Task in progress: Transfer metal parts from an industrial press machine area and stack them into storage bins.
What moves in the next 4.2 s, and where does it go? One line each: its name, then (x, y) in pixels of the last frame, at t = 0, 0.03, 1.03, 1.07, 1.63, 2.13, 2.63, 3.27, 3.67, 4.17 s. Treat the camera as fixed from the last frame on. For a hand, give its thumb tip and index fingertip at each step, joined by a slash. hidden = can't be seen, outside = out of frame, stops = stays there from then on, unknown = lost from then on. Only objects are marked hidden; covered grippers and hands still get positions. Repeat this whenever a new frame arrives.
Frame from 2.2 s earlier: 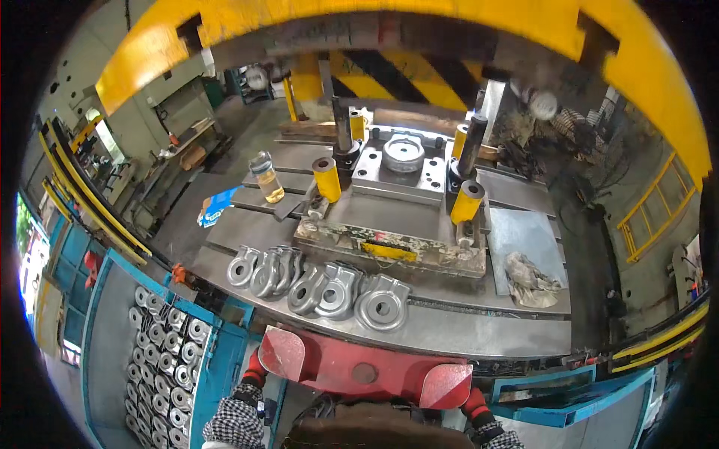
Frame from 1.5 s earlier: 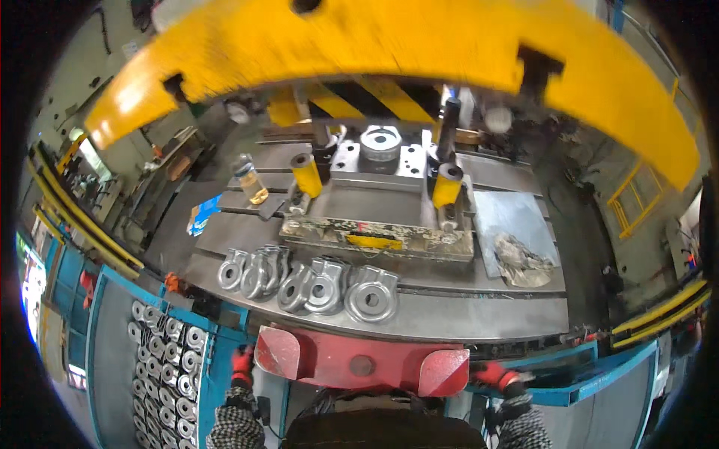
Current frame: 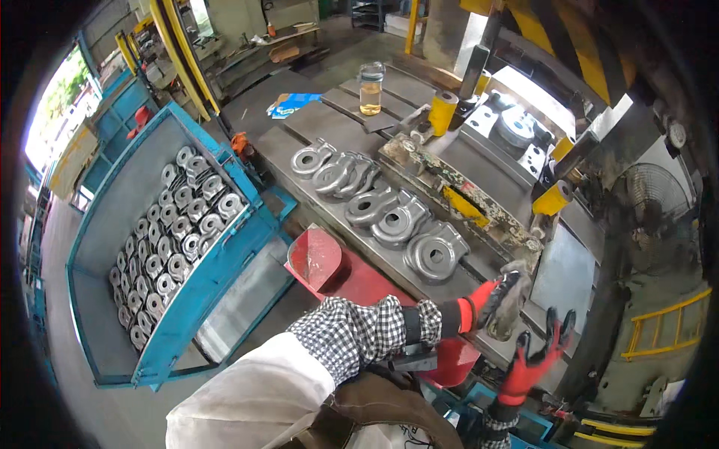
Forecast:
dirty crumpled rag: (508, 301) (510, 300) (546, 290) (553, 288) (549, 294) stops
shiny stamped metal part: (517, 123) (517, 123) (517, 123) (517, 123) (510, 120) (439, 206) (429, 253) (420, 267) (416, 289) (365, 295)
shiny stamped metal part: (436, 253) (436, 253) (436, 253) (436, 253) (436, 253) (436, 253) (441, 241) (426, 263) (418, 289) (357, 291)
left hand: (506, 291)/(517, 294) (503, 295)/(517, 299) (533, 217)/(536, 182) (534, 190)/(532, 149) (524, 137)/(508, 99) (423, 247)/(436, 179) (428, 281)/(428, 233) (408, 269)/(421, 266) (404, 278)/(410, 275) (332, 288)/(344, 264)
right hand: (514, 344)/(546, 322) (508, 337)/(541, 316) (537, 306)/(563, 291) (546, 303)/(574, 291) (510, 369)/(528, 360) (495, 318)/(499, 308) (447, 247)/(459, 226) (446, 261)/(449, 245) (441, 292)/(441, 275) (408, 313)/(425, 285)

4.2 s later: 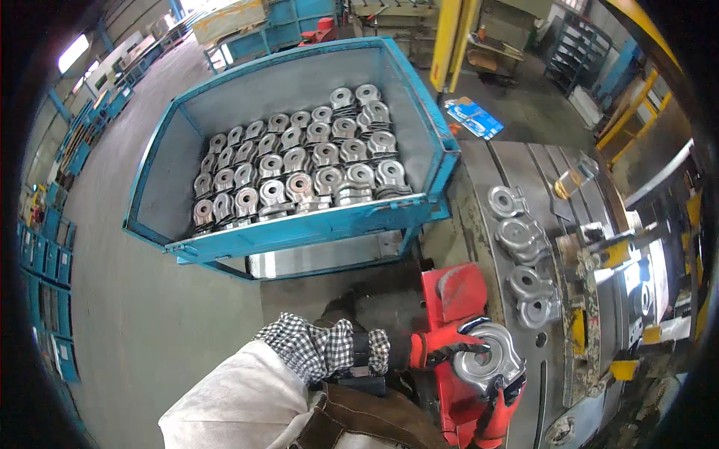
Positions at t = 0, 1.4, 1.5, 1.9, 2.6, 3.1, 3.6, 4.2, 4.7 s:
shiny stamped metal part: (486, 357) (311, 97) (318, 94) (320, 107) hidden hidden hidden hidden (316, 105)
shiny stamped metal part: (491, 355) (315, 109) (322, 105) (323, 118) hidden hidden hidden hidden hidden
shiny stamped metal part: (506, 202) (506, 202) (506, 202) (506, 202) (506, 202) (506, 202) (500, 205) (505, 229) (509, 229)
left hand: (481, 343)/(494, 324) (311, 92)/(314, 93) (312, 96)/(313, 95) (318, 112)/(306, 116) (312, 167)/(321, 172) (418, 217)/(428, 212) (496, 201)/(500, 182) (502, 221)/(507, 209) (502, 227)/(507, 217)
right hand: (499, 389)/(520, 373) (321, 117)/(315, 116) (320, 119)/(315, 119) (325, 126)/(326, 126) (364, 196)/(371, 193) (497, 279)/(502, 273) (506, 274)/(522, 268) (499, 258)/(517, 259) (508, 240)/(509, 231)

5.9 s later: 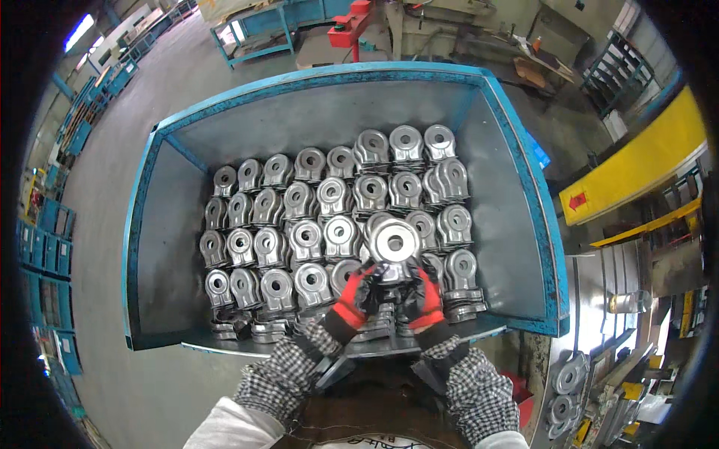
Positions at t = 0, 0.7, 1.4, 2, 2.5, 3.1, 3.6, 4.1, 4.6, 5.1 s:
shiny stamped metal part: (394, 246) (328, 157) (335, 155) stops
small stack of stamped metal parts: hidden hidden hidden (563, 372) (568, 365) (554, 349) (521, 360) (312, 193) (299, 166) (292, 171)
left hand: (383, 281)/(387, 265) (321, 158)/(316, 162) (327, 171)/(329, 169) (512, 390)/(516, 381) (533, 364)/(537, 339) (559, 358)/(565, 332) (497, 348)/(507, 334) (299, 212)/(293, 204) (306, 181)/(301, 178) (287, 172)/(279, 173)
right hand: (414, 272)/(408, 261) (412, 284)/(411, 270) (439, 323)/(442, 307) (564, 367)/(584, 345) (566, 363)/(580, 332) (550, 373)/(553, 368) (537, 395)/(556, 371) (547, 315)/(572, 290) (550, 320)/(577, 302) (547, 316)/(575, 301)

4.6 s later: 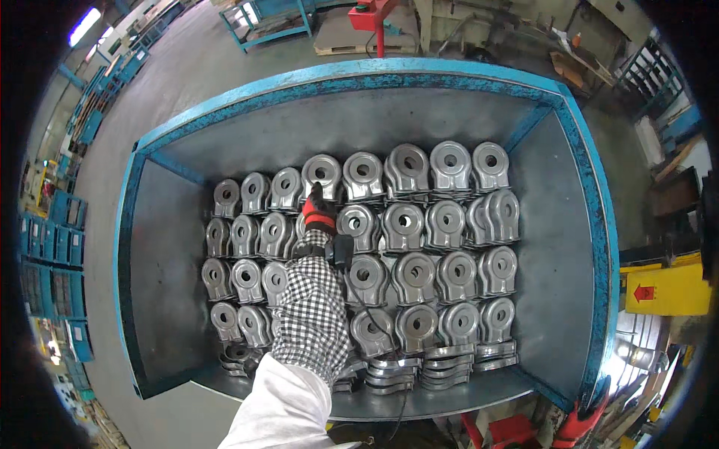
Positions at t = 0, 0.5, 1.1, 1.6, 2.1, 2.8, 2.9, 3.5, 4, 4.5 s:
small stack of stamped metal parts: (321, 177) (311, 184) hidden hidden hidden hidden hidden hidden hidden (412, 144)
nested stamped metal parts: (562, 441) (562, 441) (562, 441) (562, 441) (564, 443) outside outside outside outside (485, 336)
nested stamped metal parts: outside outside outside outside outside outside outside outside (563, 447) (580, 421)
left hand: (329, 197)/(324, 192) (307, 185)/(297, 185) (458, 357)/(468, 354) (557, 446)/(573, 434) (563, 443)/(578, 428) outside outside outside outside/(598, 429) (446, 336)/(434, 321)
right hand: (579, 399)/(608, 384) (577, 397)/(606, 385) (557, 432)/(593, 423) outside outside outside outside outside outside/(583, 439) (582, 412)/(589, 403)

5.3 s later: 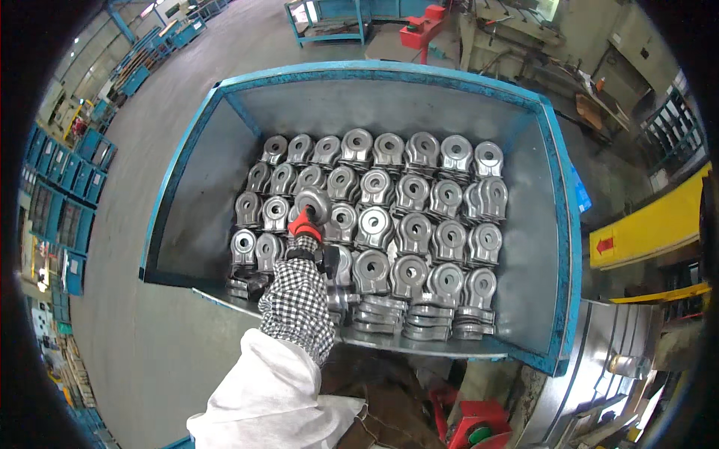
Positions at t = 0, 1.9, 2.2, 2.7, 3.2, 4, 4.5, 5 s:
nested stamped metal parts: (311, 209) (341, 122) (341, 122) hidden hidden hidden hidden hidden
left hand: (309, 204)/(309, 207) (352, 238)/(362, 235) (377, 245)/(384, 246) (449, 282)/(454, 290) (467, 423)/(448, 424) outside outside outside
right hand: (552, 399)/(561, 388) (457, 210)/(450, 208) (452, 217)/(444, 216) (486, 397)/(484, 387) outside (255, 428)/(250, 424) (235, 422)/(236, 413) outside

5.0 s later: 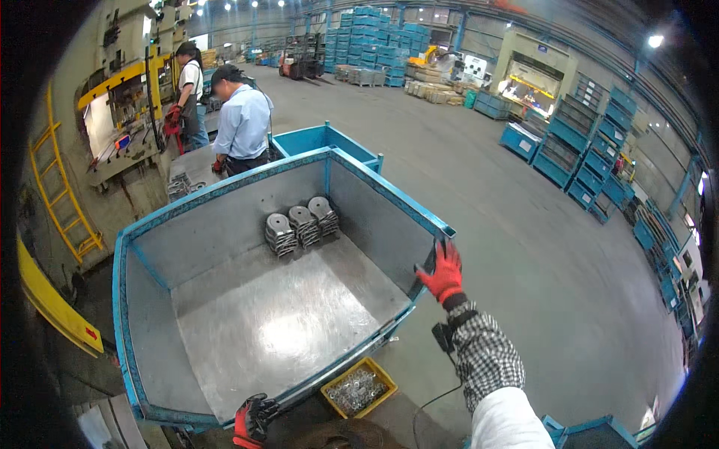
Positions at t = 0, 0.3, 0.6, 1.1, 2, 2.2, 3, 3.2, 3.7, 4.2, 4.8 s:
left hand: (253, 403)/(262, 398) (255, 370)/(267, 370) (265, 317)/(274, 317) (275, 255)/(285, 248) (277, 259)/(281, 254) (280, 257)/(285, 252) (288, 254)/(286, 255) (286, 254)/(287, 252) (289, 250)/(289, 247) (281, 246)/(282, 242) (274, 268)/(276, 267)
right hand: (420, 272)/(442, 243) (423, 237)/(443, 216) (436, 232)/(447, 217) (453, 234)/(460, 214) (461, 233)/(470, 213) (467, 234)/(476, 213) (453, 231)/(462, 209) (453, 230)/(461, 209) (452, 232)/(457, 209) (459, 234)/(465, 211) (452, 228)/(459, 210)

